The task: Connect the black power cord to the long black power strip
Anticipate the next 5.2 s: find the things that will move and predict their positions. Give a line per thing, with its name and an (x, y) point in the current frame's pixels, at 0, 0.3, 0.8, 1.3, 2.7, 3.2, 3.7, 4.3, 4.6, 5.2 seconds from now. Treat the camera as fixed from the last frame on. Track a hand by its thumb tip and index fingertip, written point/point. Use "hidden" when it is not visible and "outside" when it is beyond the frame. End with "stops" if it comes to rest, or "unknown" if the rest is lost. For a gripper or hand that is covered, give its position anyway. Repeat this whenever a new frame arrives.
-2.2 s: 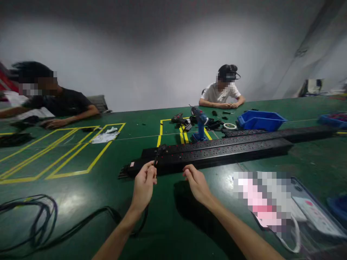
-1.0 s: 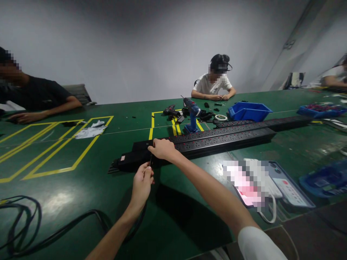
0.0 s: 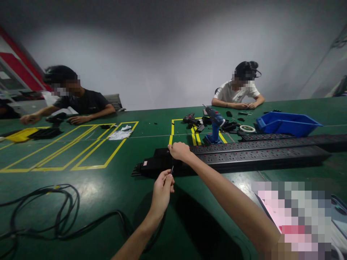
black power cord with plug: (164, 215) (165, 215) (167, 203) (166, 207) hidden hidden (169, 203) (169, 200) stops

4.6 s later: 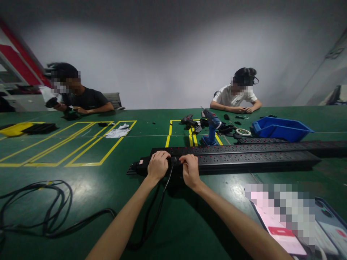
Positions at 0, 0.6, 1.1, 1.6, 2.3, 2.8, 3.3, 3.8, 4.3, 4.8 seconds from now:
right hand: (185, 163)/(180, 161) (177, 179)/(173, 182) (177, 179)/(173, 181) (176, 179)/(173, 181) (172, 160)/(170, 170) stops

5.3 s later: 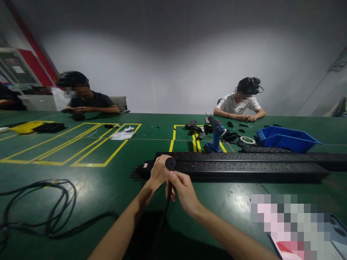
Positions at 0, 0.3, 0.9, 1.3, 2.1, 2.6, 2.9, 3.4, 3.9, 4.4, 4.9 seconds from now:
black power cord with plug: (168, 201) (171, 212) (167, 222) (167, 218) (168, 218) (170, 216) (170, 211) (168, 210) (162, 199) stops
long black power strip: (229, 169) (229, 169) (228, 169) (226, 168) (220, 169) (222, 168) stops
right hand: (170, 172)/(169, 186) (170, 181)/(170, 195) (165, 195)/(170, 200) (166, 194)/(170, 201) (166, 192)/(171, 200) (169, 186)/(173, 196) (172, 181)/(175, 191) (178, 177)/(177, 186) (181, 175)/(175, 185) (179, 176)/(174, 186) (179, 175)/(174, 187)

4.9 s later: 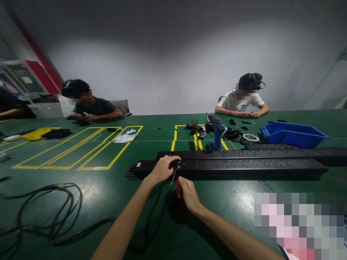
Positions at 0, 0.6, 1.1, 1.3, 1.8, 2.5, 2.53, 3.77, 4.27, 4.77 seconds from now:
left hand: (178, 167)/(182, 159) (180, 166)/(182, 159) (181, 167)/(183, 159) (181, 166)/(182, 159) (181, 166)/(179, 159) (176, 167)/(174, 152) (176, 167)/(174, 153) (186, 148)/(182, 148) (188, 151)/(186, 151) (184, 148)/(184, 149)
right hand: (180, 176)/(175, 188) (179, 177)/(175, 188) (179, 176)/(174, 188) (179, 177)/(175, 189) (181, 174)/(177, 186) (171, 147)/(172, 149) (171, 147)/(172, 150) (172, 157)/(174, 151) unknown

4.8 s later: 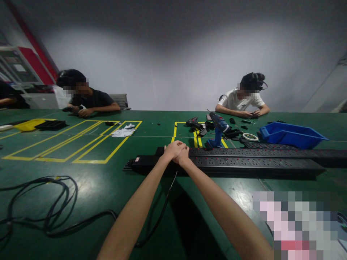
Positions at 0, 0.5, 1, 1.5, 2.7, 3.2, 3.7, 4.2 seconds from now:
left hand: (185, 144)/(185, 145) (175, 149)/(177, 146) (172, 152)/(175, 148) (174, 155)/(177, 153) (172, 157)/(177, 156) stops
right hand: (171, 153)/(173, 146) (174, 148)/(174, 149) (176, 148)/(173, 147) (182, 153)/(178, 151) (177, 160)/(177, 157) (179, 161)/(177, 156) (178, 162)/(177, 156) (180, 162)/(179, 166)

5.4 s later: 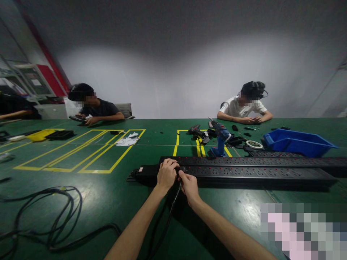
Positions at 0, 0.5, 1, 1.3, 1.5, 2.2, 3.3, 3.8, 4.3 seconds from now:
black power cord with plug: (173, 204) (173, 205) (173, 205) (168, 205) (171, 206) (176, 208) (174, 218) stops
long black power strip: (229, 175) (229, 175) (229, 175) (229, 175) (229, 175) (229, 175) (226, 175) (217, 174) (216, 173)
left hand: (174, 167)/(180, 167) (174, 167)/(180, 167) (174, 167)/(180, 167) (174, 167)/(180, 166) (174, 167)/(179, 166) (173, 167)/(179, 166) (162, 181)/(162, 154) (154, 180)/(155, 165) (152, 179)/(154, 165)
right hand: (180, 170)/(180, 179) (180, 170)/(180, 180) (181, 170)/(180, 180) (181, 167)/(180, 177) (180, 169)/(179, 179) (179, 177)/(177, 190) (171, 189)/(173, 202) stops

